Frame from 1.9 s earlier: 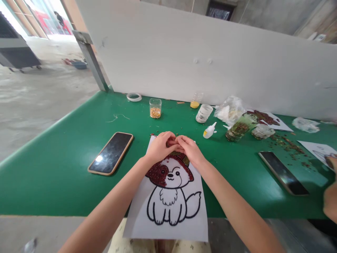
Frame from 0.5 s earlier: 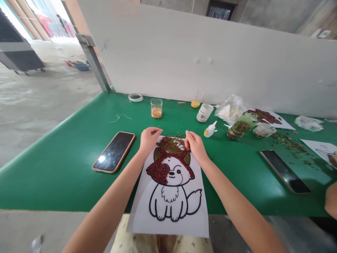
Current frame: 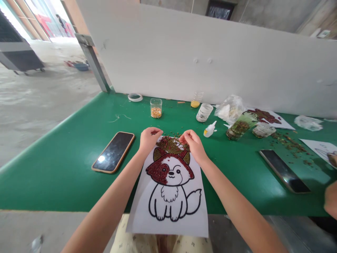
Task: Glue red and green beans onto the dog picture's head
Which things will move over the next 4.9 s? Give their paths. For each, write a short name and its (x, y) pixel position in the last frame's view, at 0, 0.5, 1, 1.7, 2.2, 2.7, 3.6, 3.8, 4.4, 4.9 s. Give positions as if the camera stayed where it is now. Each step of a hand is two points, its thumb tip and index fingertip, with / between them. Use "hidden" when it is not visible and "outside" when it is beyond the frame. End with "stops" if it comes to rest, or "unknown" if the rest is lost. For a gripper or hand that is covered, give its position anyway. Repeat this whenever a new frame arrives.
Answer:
left hand: (162, 131)/(162, 133) (165, 136)/(166, 136) (174, 138)/(176, 137) (180, 142)/(181, 141) (180, 141)/(179, 144) (180, 142)/(179, 144) (168, 136)/(165, 139) (163, 132)/(162, 137) stops
right hand: (184, 132)/(183, 138) (182, 134)/(182, 137) (182, 133)/(179, 138) (179, 135)/(176, 136) (178, 136)/(175, 137) (178, 136)/(175, 137) (173, 157)/(172, 160) (171, 159)/(171, 161) (169, 161)/(169, 163) (166, 161)/(166, 163)

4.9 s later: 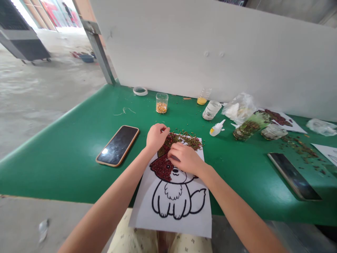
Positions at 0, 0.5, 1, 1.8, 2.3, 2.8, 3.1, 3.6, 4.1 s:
left hand: (168, 128)/(168, 134) (169, 128)/(168, 133) (169, 128)/(168, 134) (165, 127)/(165, 131) (166, 127)/(164, 130) (166, 126)/(165, 129) (164, 123)/(161, 131) (172, 136)/(174, 137) (170, 136)/(174, 137)
right hand: (170, 158)/(171, 160) (170, 157)/(170, 160) (169, 158)/(169, 160) (190, 132)/(189, 136) (201, 128)/(197, 134) (202, 129)/(200, 133) (198, 132)/(199, 136) (203, 131)/(197, 130) (203, 132)/(196, 131)

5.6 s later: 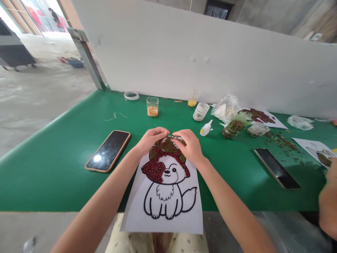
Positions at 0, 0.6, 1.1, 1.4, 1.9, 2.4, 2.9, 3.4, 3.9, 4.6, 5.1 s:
left hand: (168, 133)/(169, 134) (160, 126)/(161, 128) (156, 127)/(157, 129) stops
right hand: (175, 138)/(173, 136) (179, 136)/(176, 138) (169, 146)/(169, 146) (168, 147)/(168, 149) (163, 159)/(163, 161) (163, 159)/(164, 161) (160, 160)/(162, 162) (160, 159)/(162, 161) (160, 160)/(162, 162) (157, 159)/(160, 160) (156, 160)/(160, 160)

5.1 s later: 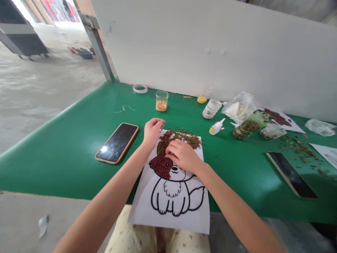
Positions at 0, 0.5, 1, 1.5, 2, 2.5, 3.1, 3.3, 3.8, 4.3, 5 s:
small white glue bottle with yellow label: (216, 127) (216, 127) (216, 127) (216, 127) (217, 126) (207, 123) (195, 128) stops
left hand: (164, 121)/(166, 123) (164, 121)/(165, 123) (160, 117)/(163, 123) (159, 116)/(162, 122) (160, 117)/(162, 123) (173, 123)/(173, 123) (187, 146)/(188, 143) (187, 146)/(185, 142) (188, 149)/(190, 145) (188, 148)/(190, 146) (187, 144)/(187, 145)
right hand: (165, 156)/(168, 156) (166, 155)/(169, 156) (202, 131)/(193, 126) (235, 124)/(232, 122) (213, 127)/(215, 127) (205, 125)/(205, 122) (191, 130)/(190, 126) (192, 130)/(192, 126) (194, 129)/(193, 126) stops

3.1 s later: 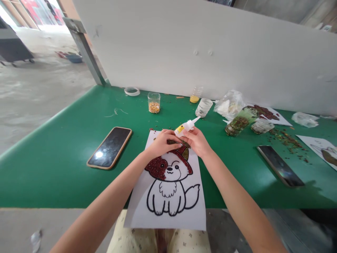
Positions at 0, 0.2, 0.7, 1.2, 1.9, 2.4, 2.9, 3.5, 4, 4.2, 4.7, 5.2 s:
small white glue bottle with yellow label: (185, 128) (186, 127) (186, 127) (185, 127) (184, 126) (187, 125) (204, 125) (206, 123) stops
left hand: (180, 146)/(181, 144) (180, 146)/(179, 142) (181, 149)/(183, 145) (182, 148)/(183, 146) (180, 144)/(181, 145) (178, 141)/(178, 141) (172, 133)/(172, 135) (174, 133)/(175, 134) stops
right hand: (183, 131)/(182, 126) (184, 130)/(183, 126) (185, 129)/(184, 126) (185, 129)/(183, 126) (185, 126)/(183, 127) (186, 125)/(185, 127) (201, 128)/(204, 124) (182, 132)/(181, 127) (178, 133)/(176, 134) stops

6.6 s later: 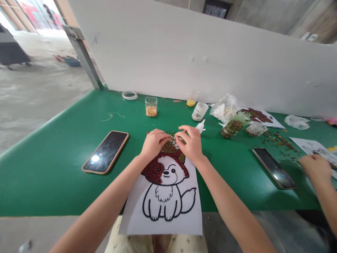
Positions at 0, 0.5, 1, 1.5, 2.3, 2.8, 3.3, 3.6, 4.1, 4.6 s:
right hand: (178, 136)/(176, 137) (179, 135)/(177, 136) (184, 132)/(182, 133) (192, 127)/(192, 129) (179, 136)/(176, 137) (177, 137)/(175, 138) (175, 139)/(176, 136) (175, 140)/(175, 137) stops

